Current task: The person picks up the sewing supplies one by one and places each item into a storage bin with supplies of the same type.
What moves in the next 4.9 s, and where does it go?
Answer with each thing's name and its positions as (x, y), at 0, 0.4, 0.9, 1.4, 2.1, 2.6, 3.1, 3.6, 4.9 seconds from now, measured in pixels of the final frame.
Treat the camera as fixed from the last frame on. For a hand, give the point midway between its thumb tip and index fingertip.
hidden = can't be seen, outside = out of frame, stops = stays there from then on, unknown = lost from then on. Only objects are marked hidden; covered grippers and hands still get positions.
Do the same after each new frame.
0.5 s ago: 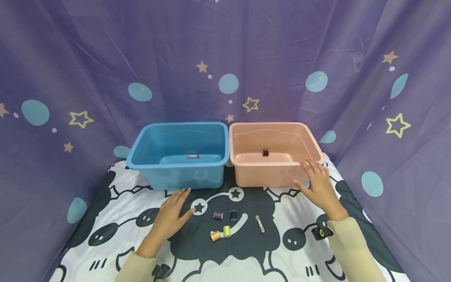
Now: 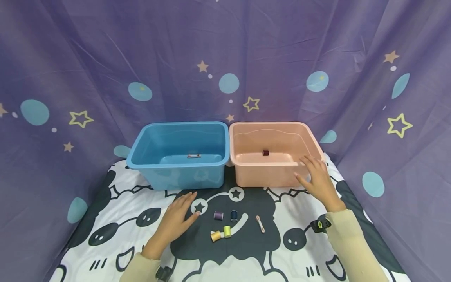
left hand: (193, 203) (194, 205) (200, 206) (204, 207) (208, 209) (210, 208) (212, 208) (214, 210) (215, 214)

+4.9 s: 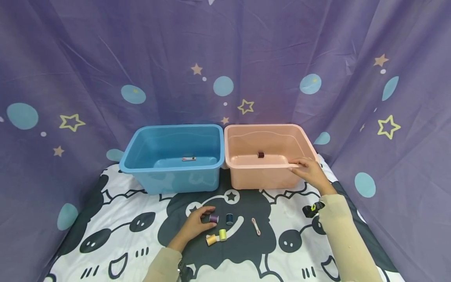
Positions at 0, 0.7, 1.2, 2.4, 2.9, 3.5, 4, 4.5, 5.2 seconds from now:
purple thread spool: (214, 219) (214, 219) (213, 219) (213, 217) (213, 217) (212, 213) (214, 210) (219, 210) (223, 204)
left hand: (211, 216) (211, 220) (210, 220) (210, 217) (209, 216) (208, 214) (210, 211) (215, 210) (218, 205)

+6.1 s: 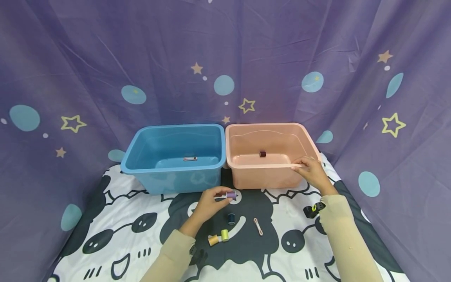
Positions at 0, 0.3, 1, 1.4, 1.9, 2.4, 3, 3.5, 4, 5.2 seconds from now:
purple thread spool: (231, 195) (232, 192) (235, 185) (235, 179) (237, 175) (239, 169) (241, 164) (242, 160) (244, 156) (246, 150)
left hand: (226, 196) (228, 192) (230, 185) (230, 180) (232, 175) (234, 169) (236, 163) (237, 160) (239, 156) (241, 150)

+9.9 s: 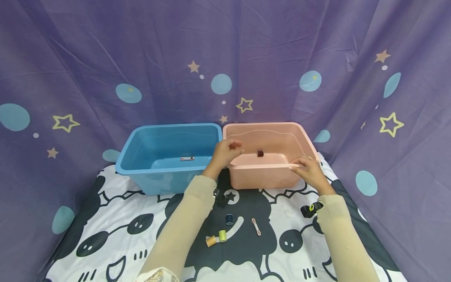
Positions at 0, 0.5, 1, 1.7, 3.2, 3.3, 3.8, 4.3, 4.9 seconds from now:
left hand: (238, 147) (237, 149) (237, 151) (236, 157) (234, 182) (234, 183) (231, 190) (228, 195) (224, 204)

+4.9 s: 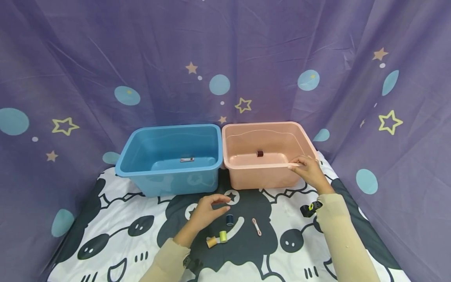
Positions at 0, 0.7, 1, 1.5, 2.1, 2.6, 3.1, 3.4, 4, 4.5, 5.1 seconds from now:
left hand: (224, 204) (222, 213) (220, 216) (217, 222) (213, 228) (211, 232) (210, 235) (210, 236) (210, 239) stops

